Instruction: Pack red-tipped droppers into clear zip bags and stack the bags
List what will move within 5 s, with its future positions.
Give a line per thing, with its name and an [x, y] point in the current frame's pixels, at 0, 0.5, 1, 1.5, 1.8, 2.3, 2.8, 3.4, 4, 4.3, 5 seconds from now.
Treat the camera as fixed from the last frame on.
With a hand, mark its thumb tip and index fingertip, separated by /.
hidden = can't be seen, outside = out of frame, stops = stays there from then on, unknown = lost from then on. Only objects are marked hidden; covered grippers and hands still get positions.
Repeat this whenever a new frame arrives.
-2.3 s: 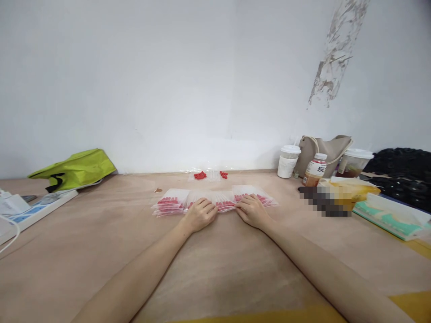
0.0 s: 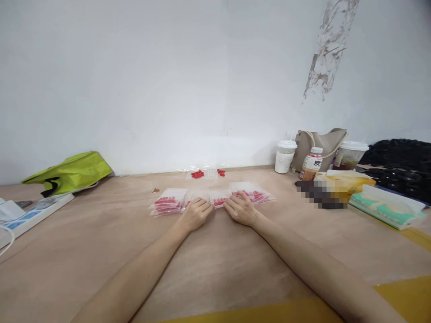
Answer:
clear zip bag of red-tipped droppers: [220, 198] [222, 199] [220, 199] [199, 198] [196, 196] stops
clear zip bag of red-tipped droppers: hidden hidden hidden [242, 192] [239, 195] [233, 198] [232, 197] [230, 200] stops
left hand: [212, 208]/[213, 209] [211, 209]/[214, 209] [210, 207]/[217, 199] [193, 204]/[194, 202] [210, 209]/[213, 207] [224, 213]/[228, 208] [225, 213]/[227, 206] [222, 208]/[224, 210] stops
right hand: [227, 204]/[228, 208] [234, 205]/[239, 207] [232, 211]/[237, 206] [244, 199]/[238, 195] [240, 201]/[231, 200] [248, 209]/[243, 205] [243, 204]/[241, 206] [245, 206]/[245, 209] [240, 207]/[240, 209] [228, 208]/[227, 209] [241, 206]/[240, 208]

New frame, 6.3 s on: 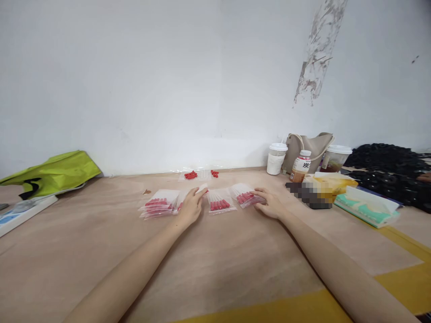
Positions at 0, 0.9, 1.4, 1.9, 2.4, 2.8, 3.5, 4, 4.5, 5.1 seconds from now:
clear zip bag of red-tipped droppers: [220, 201] [211, 200] [193, 201] stops
clear zip bag of red-tipped droppers: [244, 195] [234, 194] [227, 198] stops
left hand: [202, 196]/[207, 190] [221, 214]/[219, 207] [225, 206]/[227, 206] [223, 207]/[223, 208] [221, 205]/[220, 211] [222, 205]/[220, 210] [223, 205]/[221, 209] [225, 205]/[223, 209] [227, 206]/[224, 211] [223, 203]/[223, 207]
right hand: [256, 202]/[250, 193] [242, 198]/[235, 196] [235, 205]/[228, 200] [243, 203]/[240, 205] [245, 201]/[244, 205] [245, 201]/[243, 205] [242, 203]/[239, 204] [237, 203]/[236, 205] [232, 204]/[233, 207] [255, 195]/[254, 197]

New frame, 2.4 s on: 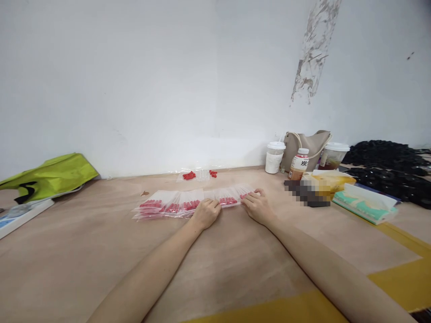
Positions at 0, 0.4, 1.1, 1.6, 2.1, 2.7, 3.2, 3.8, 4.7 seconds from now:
clear zip bag of red-tipped droppers: [228, 197] [228, 198] [227, 197] [226, 197] [226, 198] [226, 197] [221, 189] [203, 202] [196, 198]
clear zip bag of red-tipped droppers: [246, 192] [246, 192] [246, 192] [246, 192] [246, 192] [246, 192] [245, 196] [232, 199] [232, 197]
left hand: [219, 206]/[218, 212] [220, 205]/[218, 211] [221, 206]/[219, 210] [223, 205]/[222, 209] [225, 206]/[223, 211] [222, 204]/[221, 207] [214, 194]/[218, 189] [208, 211]/[206, 207] [226, 206]/[227, 207]
right hand: [244, 201]/[242, 205] [244, 201]/[241, 205] [240, 202]/[238, 204] [235, 203]/[235, 205] [231, 205]/[232, 208] [253, 195]/[252, 196] [247, 208]/[242, 198] [241, 214]/[236, 199] [246, 202]/[245, 205]

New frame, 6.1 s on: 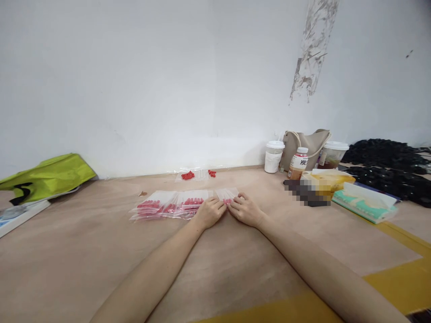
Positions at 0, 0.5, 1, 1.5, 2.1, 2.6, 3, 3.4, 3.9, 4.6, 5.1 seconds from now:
clear zip bag of red-tipped droppers: [169, 205] [169, 205] [169, 205] [169, 205] [169, 205] [176, 206] [192, 203] [206, 190] [252, 194] [256, 195] [256, 195]
clear zip bag of red-tipped droppers: [194, 198] [194, 198] [194, 198] [199, 200] [229, 194] [232, 197] stops
clear zip bag of red-tipped droppers: [228, 197] [230, 197] [232, 198] [232, 199] [254, 199] [262, 198] [262, 198] [262, 198] hidden hidden hidden
clear zip bag of red-tipped droppers: [152, 201] [152, 201] [152, 201] [152, 201] [152, 201] [152, 201] [152, 201] [152, 201] [155, 203] [200, 203] [201, 203]
left hand: [226, 206]/[223, 210] [225, 205]/[223, 210] [226, 208]/[226, 208] [192, 216]/[198, 200] [237, 207]/[242, 196] [181, 217]/[190, 207] [193, 213]/[198, 211] [177, 214]/[182, 214] [150, 213]/[156, 205] [206, 210]/[209, 210] [191, 216]/[197, 211]
right hand: [230, 206]/[231, 208] [236, 204]/[239, 208] [248, 203]/[251, 207] [232, 216]/[227, 202] [251, 211]/[249, 197] [231, 210]/[229, 203] [200, 204]/[200, 210] [216, 192]/[217, 192] [263, 193]/[264, 198] [233, 207]/[232, 204] [217, 211]/[219, 213]

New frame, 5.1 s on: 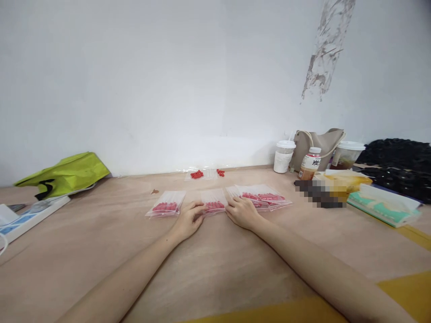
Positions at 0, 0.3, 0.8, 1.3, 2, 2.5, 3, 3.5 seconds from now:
left hand: [203, 214]/[209, 209] [203, 212]/[209, 212] [204, 213]/[206, 215] [205, 214]/[202, 218] [207, 213]/[204, 216] [213, 210]/[209, 213] [218, 208]/[216, 211] [202, 212]/[202, 213]

